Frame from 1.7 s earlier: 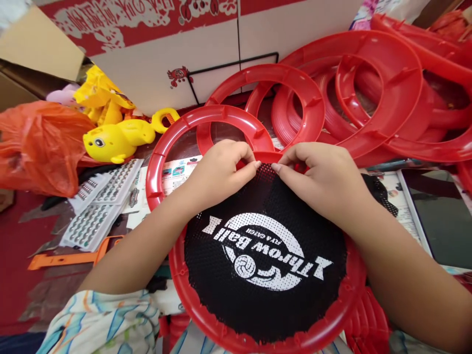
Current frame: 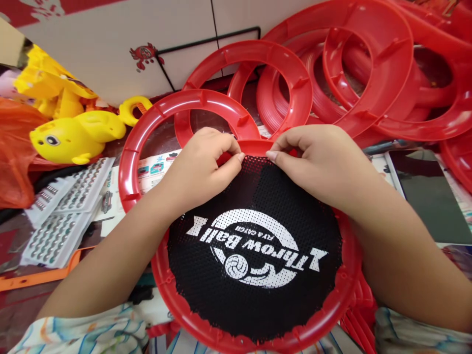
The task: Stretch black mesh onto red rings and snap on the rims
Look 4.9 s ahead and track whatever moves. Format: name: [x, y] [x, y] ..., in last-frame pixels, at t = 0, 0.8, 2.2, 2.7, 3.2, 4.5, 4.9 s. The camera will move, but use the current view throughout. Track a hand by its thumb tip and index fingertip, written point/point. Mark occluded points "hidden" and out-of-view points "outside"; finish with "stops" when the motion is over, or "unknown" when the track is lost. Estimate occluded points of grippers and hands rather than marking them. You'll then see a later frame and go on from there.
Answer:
red ring with black Throw Ball mesh: [255, 248] [264, 244] [278, 231] [280, 225] [287, 209] [232, 160] [215, 135]
red ribbed rim ring: [190, 159] [190, 159] hidden hidden hidden [253, 110] [247, 128]
left hand: [240, 154]/[238, 165] [248, 166]/[258, 161] unknown
right hand: [278, 154]/[273, 164] [275, 162]/[284, 173] [313, 113]/[303, 137] unknown

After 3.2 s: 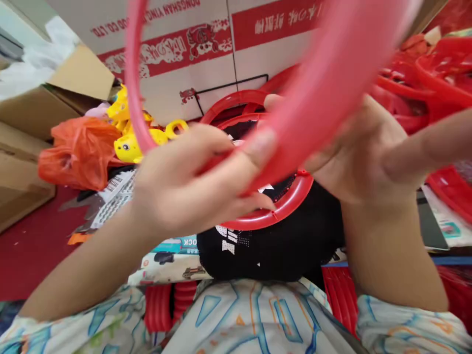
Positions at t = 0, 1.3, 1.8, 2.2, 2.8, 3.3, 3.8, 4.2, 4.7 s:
red ring with black Throw Ball mesh: [254, 177] [239, 164] [228, 147] [216, 145] [176, 147] [164, 149] [121, 139] [93, 117] [116, 106]
red ribbed rim ring: [265, 49] [253, 133] [252, 143] [225, 145] [195, 130] [179, 121] [169, 109] [171, 81] [157, 90]
left hand: [274, 191]/[246, 152] [158, 152]/[179, 148] [162, 151]/[173, 150] [162, 157]/[173, 152] [160, 151]/[156, 142] [158, 156]/[153, 147] [170, 172]/[120, 150] [186, 171]/[107, 136] [210, 188]/[128, 137]

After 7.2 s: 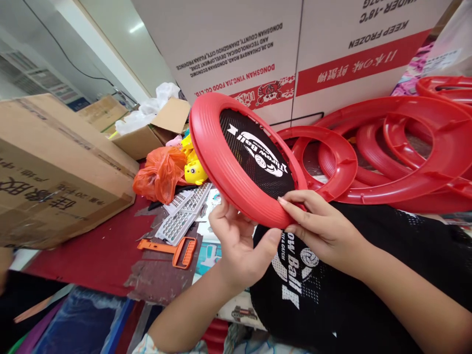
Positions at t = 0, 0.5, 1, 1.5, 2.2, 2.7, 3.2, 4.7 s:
red ring with black Throw Ball mesh: [249, 159] [320, 102] [331, 205] [332, 198] [338, 198] [325, 197] [300, 199] [288, 195]
red ribbed rim ring: [251, 157] [309, 88] [329, 216] [332, 209] [338, 210] [324, 206] [299, 207] [287, 203]
left hand: [282, 228]/[240, 197] [261, 208]/[242, 186] [246, 221]/[292, 218] [309, 235]/[320, 194] [323, 233]/[325, 189] [313, 236]/[312, 201] [264, 225]/[261, 207] [271, 225]/[268, 209]
right hand: [290, 221]/[272, 202] [309, 210]/[348, 165] [384, 206]/[375, 199] [367, 198]/[358, 182] [355, 195]/[354, 179] [348, 194]/[342, 187] [343, 199]/[336, 190] [313, 204]/[324, 201]

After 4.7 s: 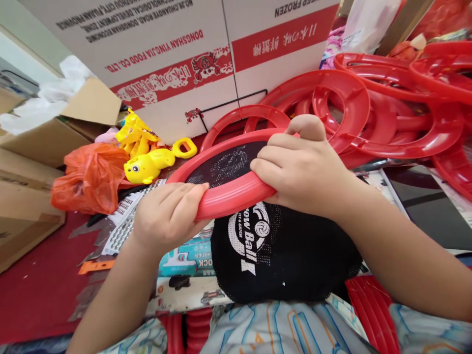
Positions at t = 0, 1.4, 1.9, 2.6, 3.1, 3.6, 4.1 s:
red ring with black Throw Ball mesh: [230, 170] [211, 168] [210, 171] [216, 164] [214, 163] [219, 160] [211, 170]
red ribbed rim ring: [230, 179] [216, 181] [215, 185] [221, 173] [219, 171] [224, 170] [217, 178]
left hand: [219, 203]/[211, 188] [193, 198]/[175, 178] [213, 208]/[188, 174] [228, 210]/[205, 179] [225, 206]/[205, 175] [211, 195]/[186, 161] [205, 188]/[194, 170]
right hand: [253, 174]/[265, 170] [220, 191]/[225, 149] [219, 172]/[226, 167] [209, 165]/[228, 185] [204, 164]/[232, 188] [215, 178]/[221, 160] [219, 178]/[227, 171]

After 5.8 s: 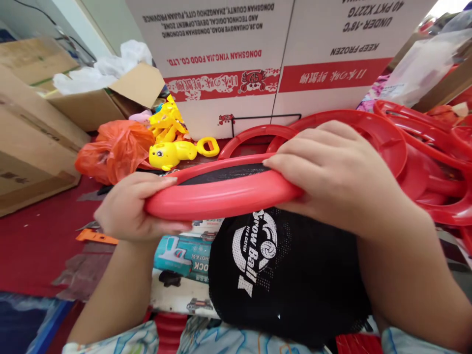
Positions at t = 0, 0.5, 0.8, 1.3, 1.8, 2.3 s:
red ring with black Throw Ball mesh: [229, 184] [211, 186] [192, 188] [224, 101] [217, 101] [210, 69]
red ribbed rim ring: [229, 194] [210, 196] [192, 194] [224, 101] [217, 101] [210, 69]
right hand: [258, 190]/[268, 176] [250, 198]/[256, 182] [262, 183]/[267, 170] [321, 99]/[357, 149] [224, 173]/[241, 169] [294, 130]/[280, 126]

